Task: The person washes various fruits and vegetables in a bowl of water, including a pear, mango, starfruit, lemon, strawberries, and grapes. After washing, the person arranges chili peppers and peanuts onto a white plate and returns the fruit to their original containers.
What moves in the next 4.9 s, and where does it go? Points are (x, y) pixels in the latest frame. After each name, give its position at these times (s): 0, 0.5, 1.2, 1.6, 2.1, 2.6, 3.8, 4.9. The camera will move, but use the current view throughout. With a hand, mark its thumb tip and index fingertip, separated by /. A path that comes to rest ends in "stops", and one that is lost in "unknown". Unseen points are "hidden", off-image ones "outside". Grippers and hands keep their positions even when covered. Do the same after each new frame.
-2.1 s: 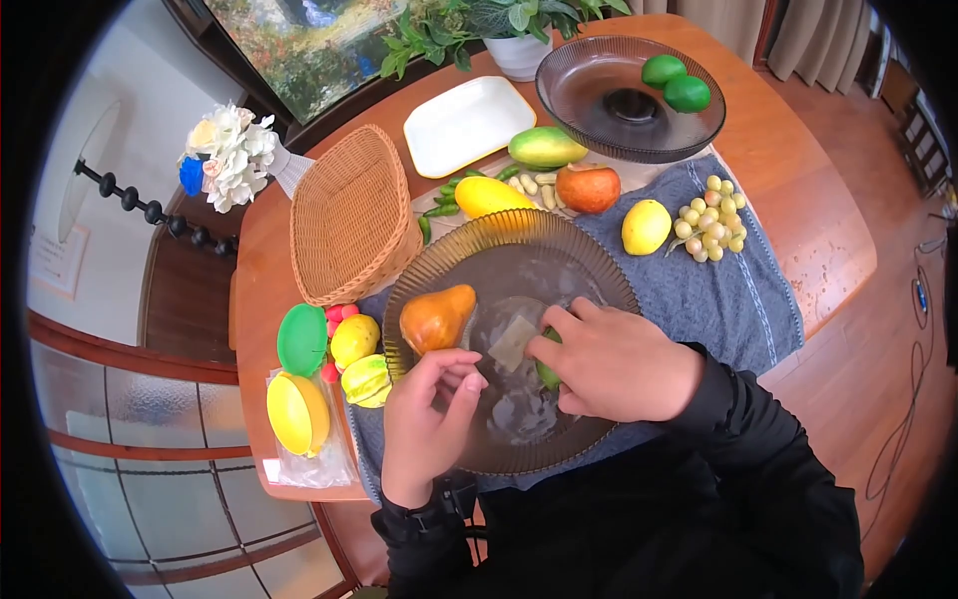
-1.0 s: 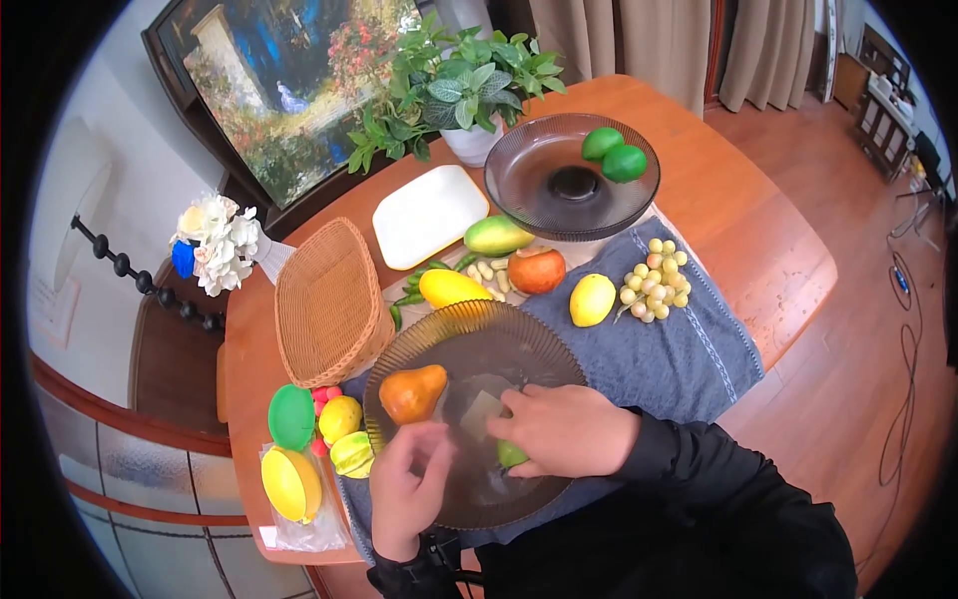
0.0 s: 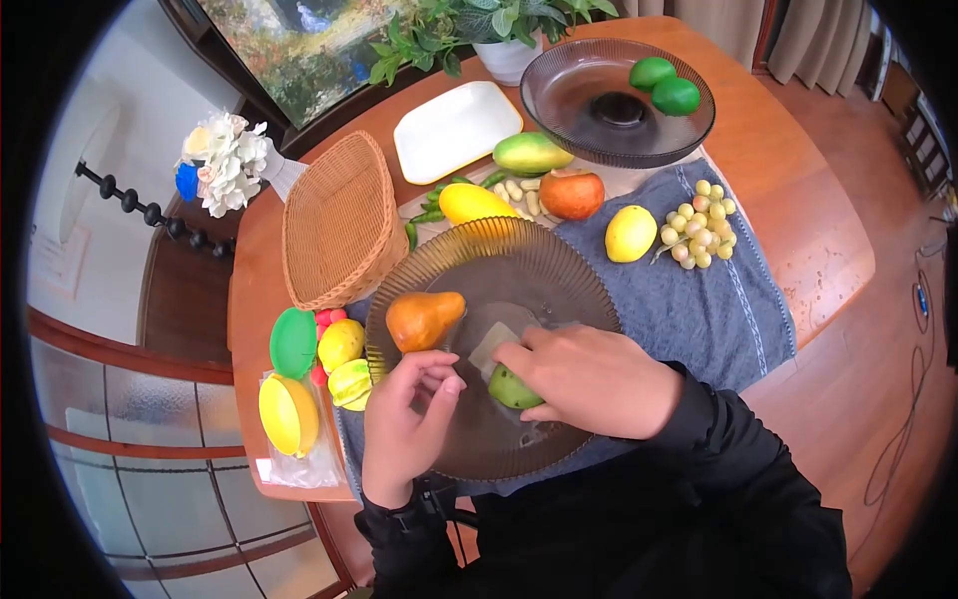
dull green mango: (516, 385) (502, 369) (540, 289) (655, 91) (667, 119) (672, 113) stops
right hand: (537, 410)/(524, 362) (547, 382)/(480, 340) (527, 337)/(545, 233) (665, 124)/(643, 71) (677, 138)/(663, 102) (685, 126)/(681, 90) (535, 338)/(528, 265) (529, 367)/(499, 300)

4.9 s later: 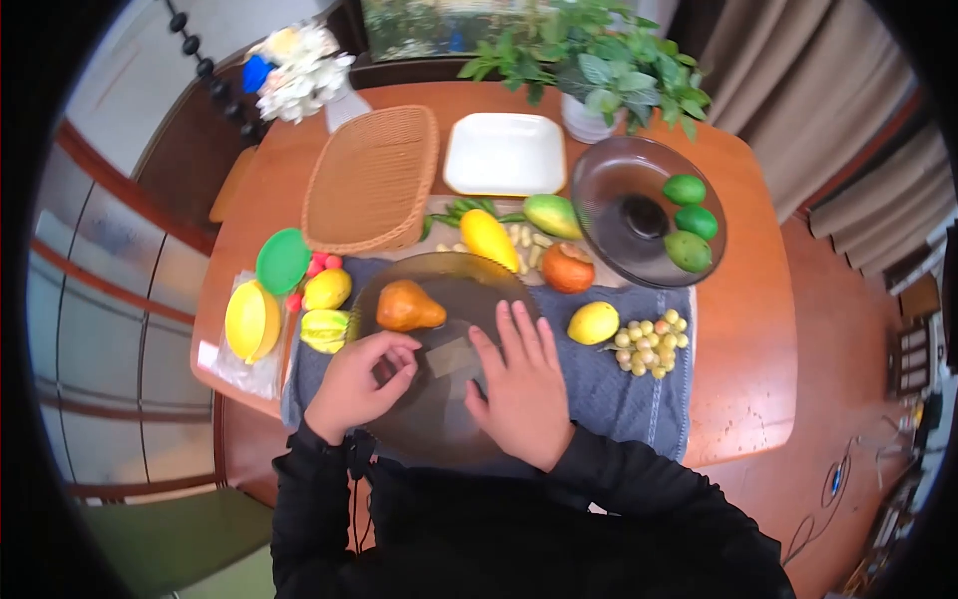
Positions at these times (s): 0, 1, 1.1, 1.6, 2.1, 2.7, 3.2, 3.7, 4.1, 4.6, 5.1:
yellow lemon: (593, 322) (593, 322) (593, 322) (593, 322) (592, 325) (594, 324) (484, 370) (476, 379) stops
orange-brown pear: (407, 307) (407, 307) (407, 307) (407, 307) (407, 307) (407, 307) (409, 309) (420, 309) (424, 327) (430, 332) (431, 322)
left hand: (409, 370)/(412, 345) (409, 367)/(416, 350) (410, 363)/(416, 346) (412, 368)/(416, 348) (410, 367)/(413, 345) (409, 368)/(413, 348) (389, 337)/(394, 309) (403, 327)/(410, 288) (412, 328)/(416, 287) (422, 339)/(419, 291) (421, 338)/(417, 291)
right hand: (472, 388)/(474, 331) (479, 388)/(481, 358) (481, 385)/(482, 355) (477, 389)/(481, 360) (600, 327)/(597, 307) (577, 347)/(604, 309) (480, 395)/(468, 352) (470, 402)/(471, 370) (455, 381)/(465, 369) (455, 398)/(459, 357) (448, 381)/(461, 361)

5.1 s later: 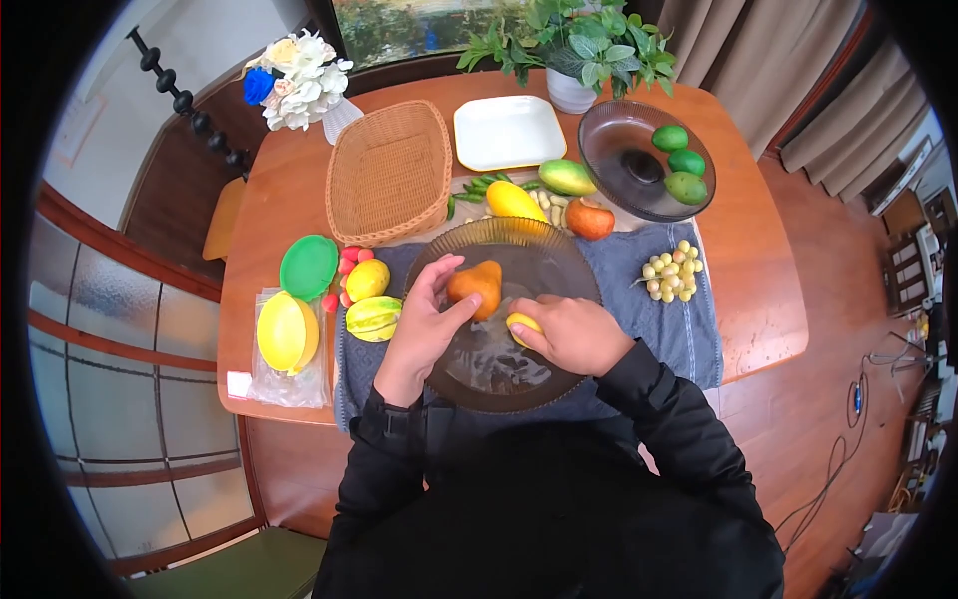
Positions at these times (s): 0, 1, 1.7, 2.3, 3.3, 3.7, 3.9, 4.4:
yellow lemon: (525, 328) (526, 320) (527, 295) (658, 176) (667, 197) stops
right hand: (514, 331)/(518, 314) (520, 318)/(515, 303) (525, 325)/(516, 289) (647, 179)/(660, 158) (687, 167)/(698, 160) (687, 189)/(691, 170) (685, 189)/(691, 168) (648, 187)/(656, 160)

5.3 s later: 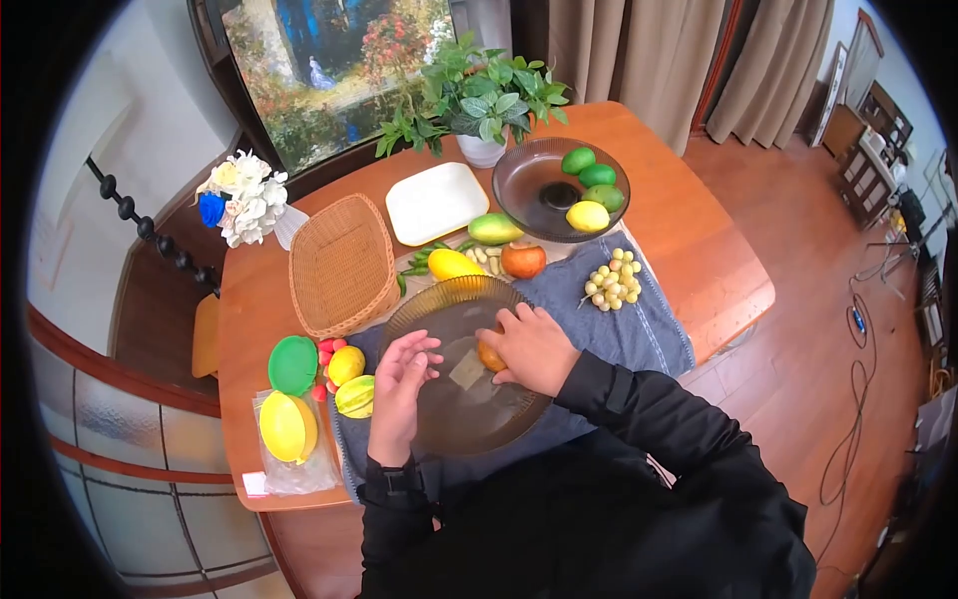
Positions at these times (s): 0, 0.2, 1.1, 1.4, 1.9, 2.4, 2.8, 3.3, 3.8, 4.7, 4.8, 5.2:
orange-brown pear: (494, 352) (492, 358) (488, 367) (489, 364) (471, 365) (475, 375) (476, 370) (473, 371) (473, 364) (476, 373) (478, 375) (475, 365)
left hand: (422, 355)/(424, 331) (423, 357)/(424, 333) (416, 355)/(418, 332) (421, 354)/(419, 331) (479, 387)/(460, 338) (485, 391)/(464, 352) (476, 377)/(455, 344) (464, 364)/(460, 345) (474, 374)/(457, 335) (464, 366)/(459, 347) (464, 364)/(457, 348) (475, 370)/(458, 338)
right hand: (499, 376)/(482, 331) (502, 384)/(485, 347) (493, 386)/(473, 373) (498, 381)/(471, 355) (483, 391)/(461, 330) (485, 400)/(473, 335) (483, 397)/(511, 373) (477, 387)/(519, 376) (481, 364)/(498, 351) (489, 385)/(474, 347) (489, 389)/(473, 348) (480, 388)/(483, 341)

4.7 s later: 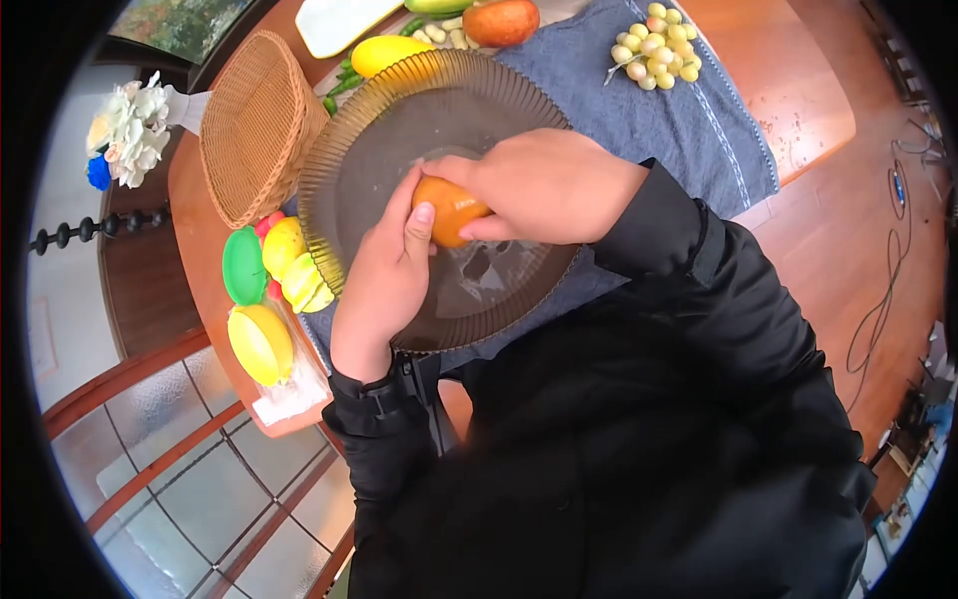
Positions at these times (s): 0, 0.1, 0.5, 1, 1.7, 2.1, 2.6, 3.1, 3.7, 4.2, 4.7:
orange-brown pear: (449, 208) (452, 211) (444, 196) (450, 213) (439, 204) (445, 206) (435, 191) (439, 202) (437, 199) (431, 176) (438, 187)
left hand: (425, 203)/(420, 171) (424, 201)/(419, 173) (441, 207)/(412, 160) (418, 198)/(422, 166) (437, 203)/(417, 176) (405, 193)/(421, 185) (427, 202)/(410, 185) (391, 188)/(423, 179) (445, 209)/(416, 173) (403, 191)/(436, 222) (407, 189)/(417, 168)
right hand: (471, 225)/(435, 168) (473, 232)/(434, 170) (458, 234)/(451, 154) (461, 235)/(429, 172) (446, 195)/(475, 169) (448, 212)/(467, 168) (443, 217)/(437, 145) (445, 220)/(451, 154) (448, 184)/(461, 144) (438, 211)/(422, 120) (441, 201)/(449, 126)

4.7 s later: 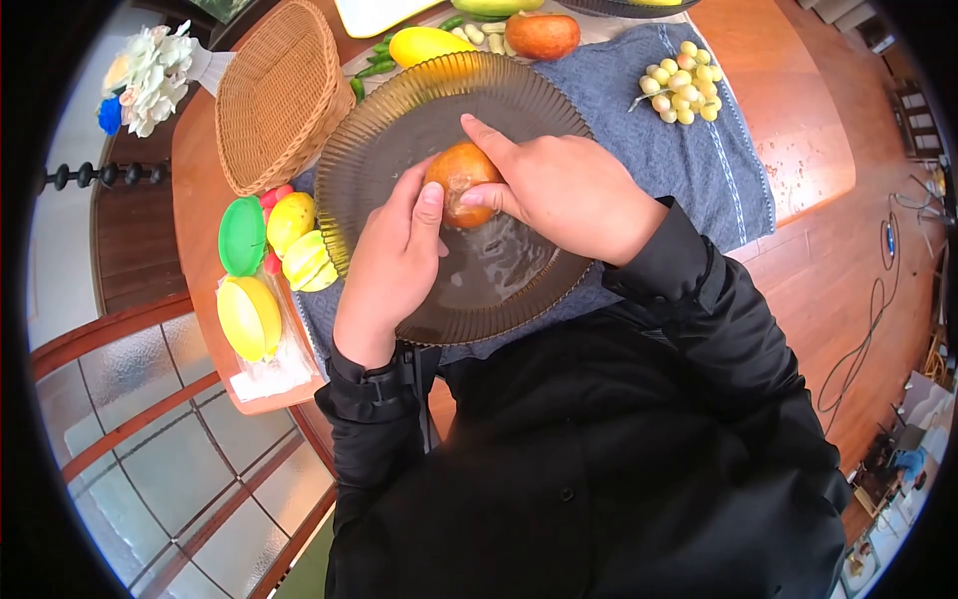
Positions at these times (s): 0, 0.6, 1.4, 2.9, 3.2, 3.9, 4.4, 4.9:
orange-brown pear: (463, 184) (474, 166) (467, 157) outside outside outside outside outside
left hand: (434, 182)/(441, 163) (467, 212)/(445, 168) (440, 193)/(415, 146) (367, 231)/(390, 206) (352, 234)/(395, 215) stops
right hand: (466, 199)/(482, 127) (492, 201)/(454, 147) (490, 195)/(450, 121) outside outside outside outside (536, 44)/(540, 34)

